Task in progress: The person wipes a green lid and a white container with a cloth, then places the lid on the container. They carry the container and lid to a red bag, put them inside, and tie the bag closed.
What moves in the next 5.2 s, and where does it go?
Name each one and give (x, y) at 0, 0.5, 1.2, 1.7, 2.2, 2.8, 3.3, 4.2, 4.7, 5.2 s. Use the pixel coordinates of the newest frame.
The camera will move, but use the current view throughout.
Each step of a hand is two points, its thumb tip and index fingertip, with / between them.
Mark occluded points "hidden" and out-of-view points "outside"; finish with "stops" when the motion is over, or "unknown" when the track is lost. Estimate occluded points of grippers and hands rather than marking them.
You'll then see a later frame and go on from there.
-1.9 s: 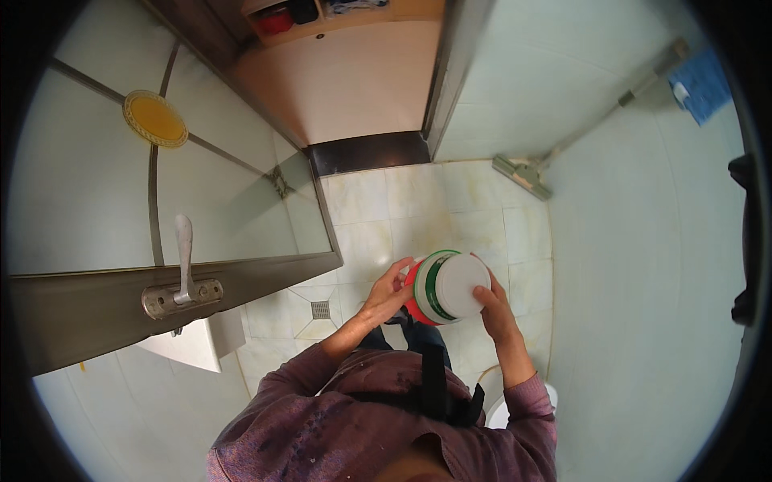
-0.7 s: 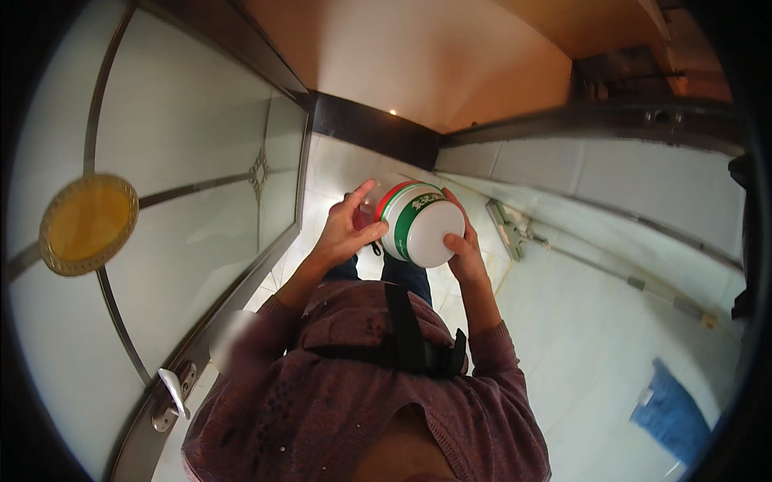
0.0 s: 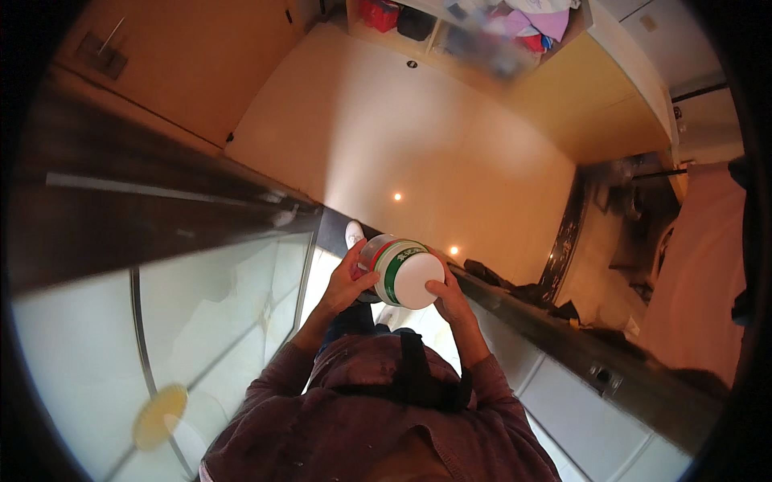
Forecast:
white tub with green label: (410, 276) (400, 189) (423, 78) (415, 11) outside outside stops
clear container with red lid: (375, 257) (366, 183) (386, 81) (385, 15) outside outside outside outside outside outside
pink and grey cloth: (350, 274) (330, 183) (369, 106) (358, 26) (370, 6) outside (375, 1) (367, 4) (361, 12) (339, 34)
left hand: (376, 276)/(363, 241) (365, 203)/(349, 178) (388, 105)/(367, 92) (381, 28)/(370, 26) outside/(367, 5) outside outside/(379, 9) (380, 1)/(371, 10) (370, 11)/(367, 15) (356, 27)/(355, 33)
right hand: (427, 285)/(427, 248) (416, 201)/(415, 179) (434, 84)/(421, 86) (432, 20)/(420, 31) outside/(415, 3) outside/(438, 7) outside/(447, 4) (399, 3)/(402, 13) outside/(415, 8) outside

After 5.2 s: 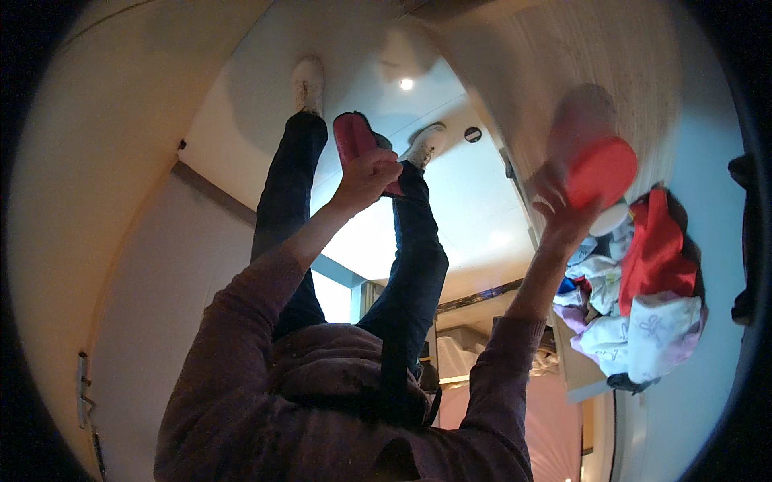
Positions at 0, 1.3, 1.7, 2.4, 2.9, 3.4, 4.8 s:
clear container with red lid: (592, 154) (587, 156) (587, 156) (587, 156) (587, 156) (586, 162) (435, 176)
pink and grey cloth: (362, 145) (361, 93) (356, 89) (354, 106) (355, 81) (368, 77) (364, 84)
red fabric bag: hidden (475, 65) (467, 65) (412, 90) (410, 100) (421, 104) (424, 104)
left hand: (400, 167)/(396, 158) (388, 110)/(392, 109) (386, 105)/(386, 108) (387, 119)/(382, 107) (383, 117)/(377, 99) (388, 113)/(382, 89) (403, 126)/(390, 88)
right hand: (601, 202)/(584, 184) (478, 44)/(478, 42) (483, 89)/(488, 82) (399, 147)/(396, 135) (553, 237)/(592, 241) (607, 198)/(637, 200) (465, 186)/(466, 179)

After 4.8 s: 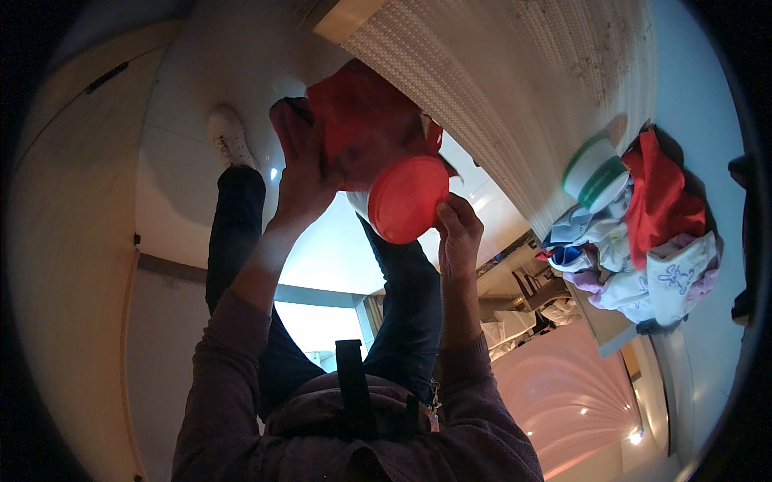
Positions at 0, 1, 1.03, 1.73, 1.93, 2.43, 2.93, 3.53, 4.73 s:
clear container with red lid: (404, 198) (353, 129) (353, 127) (360, 127) (362, 125) hidden hidden hidden (714, 198)
pink and grey cloth: (288, 124) (282, 114) (285, 110) (279, 116) (283, 115) (283, 112) (303, 112) (300, 306) hidden
red fabric bag: (364, 124) (360, 136) (360, 134) (356, 130) (358, 129) (356, 133) (369, 141) (430, 301) (713, 259)
left hand: (349, 158)/(319, 116) (327, 146)/(305, 114) (326, 144)/(306, 115) (325, 140)/(306, 118) (327, 141)/(308, 117) (329, 151)/(306, 118) (345, 158)/(320, 127) (355, 361)/(342, 282) unknown
right hand: (442, 203)/(440, 192) (503, 207)/(490, 199) (514, 212)/(498, 206) (602, 212)/(587, 203) (594, 217)/(587, 212) (392, 183)/(392, 170) (403, 160)/(414, 153) (451, 302)/(463, 275) (615, 159)/(634, 134)

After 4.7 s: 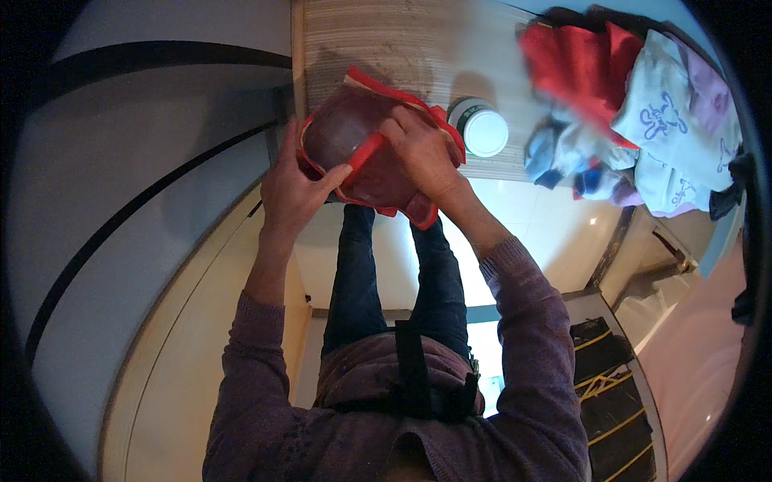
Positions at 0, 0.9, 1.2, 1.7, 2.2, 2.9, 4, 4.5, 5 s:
white tub with green label: (480, 129) (469, 124) (501, 145) (407, 188) (397, 180) (389, 274) (374, 232) (377, 231) (385, 224)
green round lid: (454, 112) (454, 112) (454, 112) (454, 112) (454, 112) (454, 112) (454, 112) (433, 117) (460, 121)
left hand: (350, 166)/(300, 119) (357, 161)/(312, 121) (361, 159)/(314, 121) (367, 159)/(316, 118) (366, 164)/(317, 119) (328, 262)/(329, 249) (350, 216)/(350, 203) (354, 217)/(355, 200) (366, 211)/(363, 195)
right hand: (395, 138)/(382, 125) (463, 144)/(484, 106) (507, 149)/(527, 124) (421, 209)/(438, 157) (408, 189)/(423, 155) (445, 285)/(407, 216) (482, 129)/(488, 131) (470, 105)/(471, 99) (492, 113)/(492, 109)

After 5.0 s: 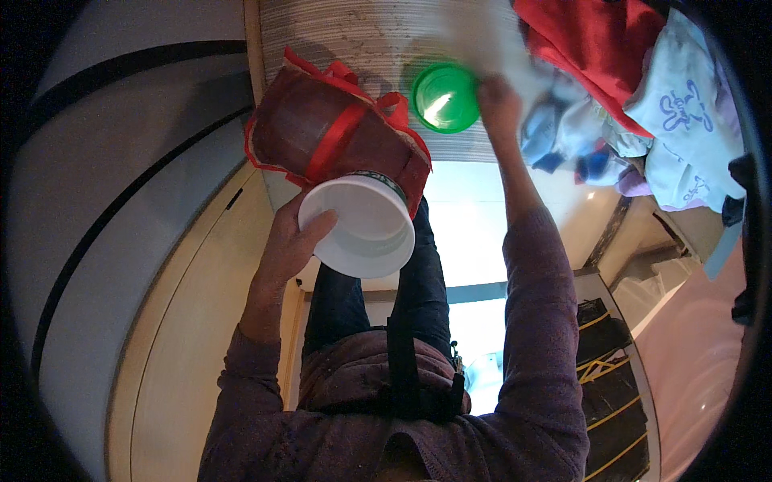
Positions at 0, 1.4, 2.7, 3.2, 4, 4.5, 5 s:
white tub with green label: (358, 224) hidden (383, 201) (394, 177) (410, 142) (403, 142) (405, 160)
green round lid: (446, 98) (365, 202) (376, 246) (416, 226) (378, 154) (380, 148) (380, 164)
pink and grey cloth: hidden (314, 204) (313, 193) (290, 190) (318, 201) (304, 221) (361, 242)
red fabric bag: (339, 133) (339, 133) (339, 133) (332, 135) (350, 128) (368, 136) (370, 155)
left hand: (334, 212)/(334, 190) (321, 170)/(350, 175) (362, 241)/(358, 177) (352, 202)/(355, 181) (372, 210)/(373, 184) (350, 213)/(324, 185) (357, 248)/(358, 235)
right hand: (484, 88)/(485, 83) (394, 255)/(369, 254) (426, 251)/(430, 186) (474, 231)/(482, 171) (398, 169)/(427, 123) (397, 166)/(416, 130) (463, 125)/(475, 108)

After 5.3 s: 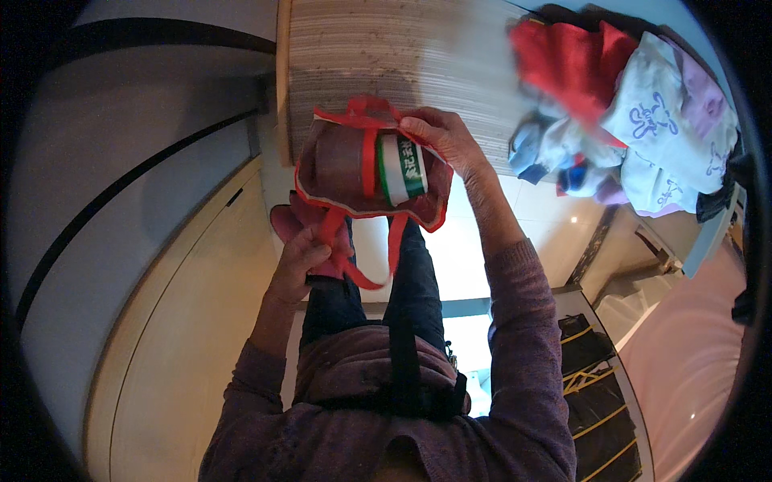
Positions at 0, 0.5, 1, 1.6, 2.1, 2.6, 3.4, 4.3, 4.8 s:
white tub with green label: (404, 167) (398, 206) (403, 224) hidden hidden hidden (446, 464) (447, 450) (445, 440)
green round lid: (381, 167) (375, 204) (382, 209) hidden hidden hidden hidden hidden hidden
clear container with red lid: (346, 161) (344, 206) (365, 211) hidden hidden hidden hidden hidden (535, 476)
pink and grey cloth: (308, 235) (378, 282) (312, 267) (380, 351) (450, 400) outside outside (404, 402) (364, 343)
red fabric bag: (374, 166) (369, 187) (385, 212) (514, 368) (634, 431) (568, 427) (484, 454) (475, 442) (486, 428)
left hand: (331, 249)/(339, 227) (357, 269)/(378, 253) (302, 277)/(323, 255) (428, 313)/(429, 227) (540, 366)/(545, 299) outside/(531, 438) (530, 436)/(507, 423) (472, 404)/(454, 392) (428, 376)/(482, 344)
right hand: (405, 120)/(407, 116) (393, 132)/(397, 117) (439, 167)/(428, 143) outside/(379, 376) outside/(591, 456) (512, 371)/(570, 317) (430, 379)/(438, 344) (496, 368)/(463, 345) (519, 383)/(482, 347)

